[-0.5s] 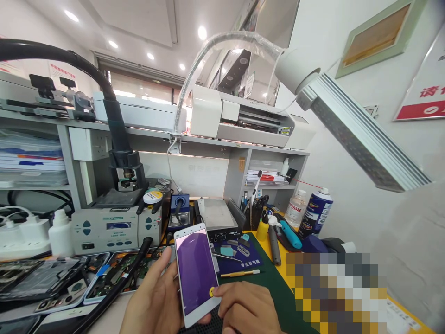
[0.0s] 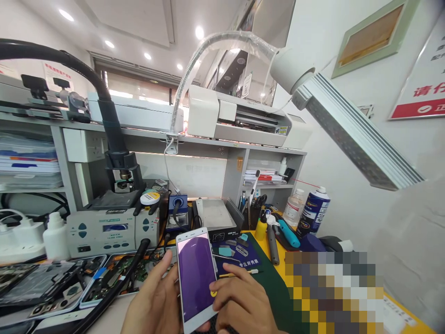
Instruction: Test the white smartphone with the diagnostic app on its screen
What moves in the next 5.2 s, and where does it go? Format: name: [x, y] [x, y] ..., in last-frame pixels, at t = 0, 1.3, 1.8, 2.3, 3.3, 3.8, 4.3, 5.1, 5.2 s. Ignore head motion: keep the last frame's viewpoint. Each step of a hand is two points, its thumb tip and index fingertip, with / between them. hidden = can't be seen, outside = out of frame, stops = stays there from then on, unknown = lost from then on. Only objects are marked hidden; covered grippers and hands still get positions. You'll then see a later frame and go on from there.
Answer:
white smartphone: [197, 278] hidden hidden [209, 289] [197, 279] [200, 280] [204, 289] [205, 300] [207, 304]
right hand: [227, 328]/[220, 328] [227, 332]/[221, 306] [212, 326]/[202, 327] [235, 320]/[229, 331] [213, 299]/[209, 271] [222, 316]/[204, 271] [221, 332]/[200, 274] outside/[197, 284] outside/[199, 287]

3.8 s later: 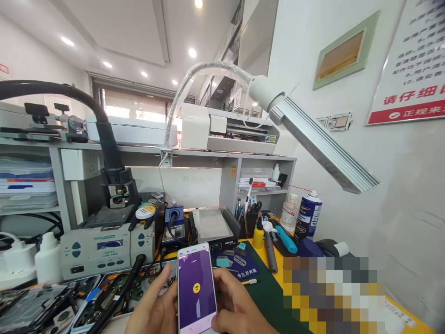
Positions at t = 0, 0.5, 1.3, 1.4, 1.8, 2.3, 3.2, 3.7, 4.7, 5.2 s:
white smartphone: [196, 292] [200, 302] [200, 313] [202, 317] [189, 301] [188, 290] [199, 298] [200, 300] [201, 304] [201, 306]
left hand: [180, 265]/[208, 264] [193, 274]/[207, 274] [183, 280]/[211, 284] [183, 284]/[213, 288] [170, 277]/[200, 278] [170, 268]/[198, 263] [178, 273]/[207, 269] [177, 275]/[206, 270] [185, 277]/[209, 274] [188, 278]/[211, 278]
right hand: [218, 329]/[199, 283] outside/[195, 286] outside/[193, 297] outside/[195, 300] [202, 328]/[184, 287] [193, 293]/[183, 278] [204, 294]/[191, 284] [210, 286]/[192, 280] [212, 276]/[191, 288] [212, 274]/[190, 290]

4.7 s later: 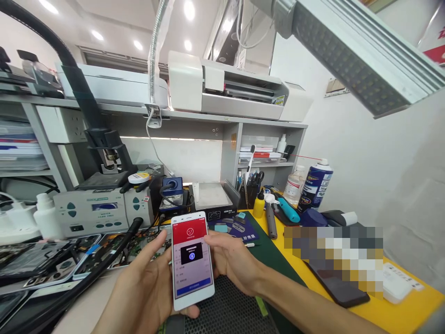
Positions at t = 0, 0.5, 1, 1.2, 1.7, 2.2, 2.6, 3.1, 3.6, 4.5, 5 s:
left hand: [174, 233]/[203, 234] [177, 235]/[205, 238] [178, 235]/[205, 238] [177, 234]/[204, 239] [179, 234]/[206, 240] [180, 235]/[206, 238] [180, 234]/[206, 237] [180, 236]/[205, 239] [180, 234]/[203, 236] [181, 235]/[201, 235] [184, 238]/[200, 234]

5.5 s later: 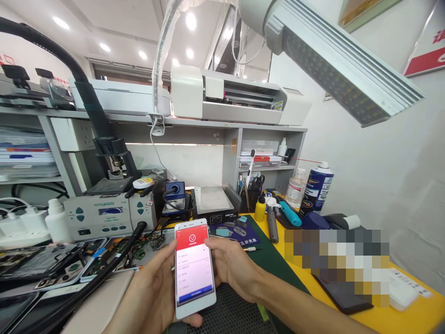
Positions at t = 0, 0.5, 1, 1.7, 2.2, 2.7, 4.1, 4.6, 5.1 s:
left hand: [186, 242]/[203, 240] [186, 242]/[203, 240] [186, 243]/[204, 239] [186, 244]/[204, 241] [186, 243]/[204, 241] [185, 243]/[203, 242] [186, 239]/[207, 254] stops
right hand: [204, 239]/[186, 258] [209, 270]/[188, 256] [201, 271]/[186, 257] [201, 256]/[187, 254] [204, 259]/[187, 255] [206, 277]/[186, 259] [208, 269]/[188, 262] [205, 276]/[188, 263] [205, 264]/[190, 261]

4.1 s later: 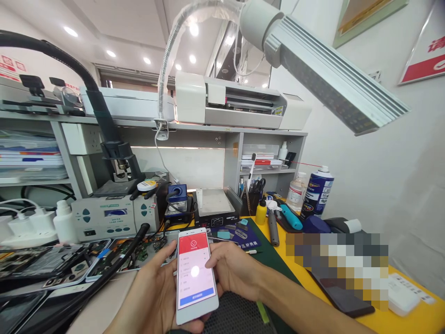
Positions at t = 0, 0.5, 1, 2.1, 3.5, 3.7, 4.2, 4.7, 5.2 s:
left hand: [188, 240]/[208, 256] [190, 241]/[208, 257] [195, 246]/[207, 257] stops
right hand: [210, 270]/[191, 263] [207, 276]/[191, 264] [207, 265]/[192, 263] [205, 272]/[191, 263] [210, 278]/[191, 266] [207, 284]/[191, 268] [209, 272]/[190, 264] stops

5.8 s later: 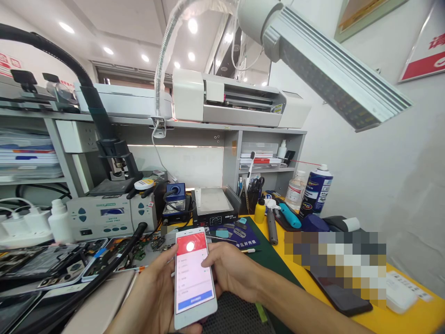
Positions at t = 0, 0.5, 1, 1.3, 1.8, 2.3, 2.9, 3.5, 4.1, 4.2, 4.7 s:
right hand: [206, 269]/[191, 263] [210, 275]/[190, 264] [206, 272]/[189, 264] [205, 275]/[188, 265] [206, 277]/[188, 266] [205, 268]/[189, 264] [201, 255]/[191, 266] [205, 241]/[195, 258] [208, 243]/[200, 257] stops

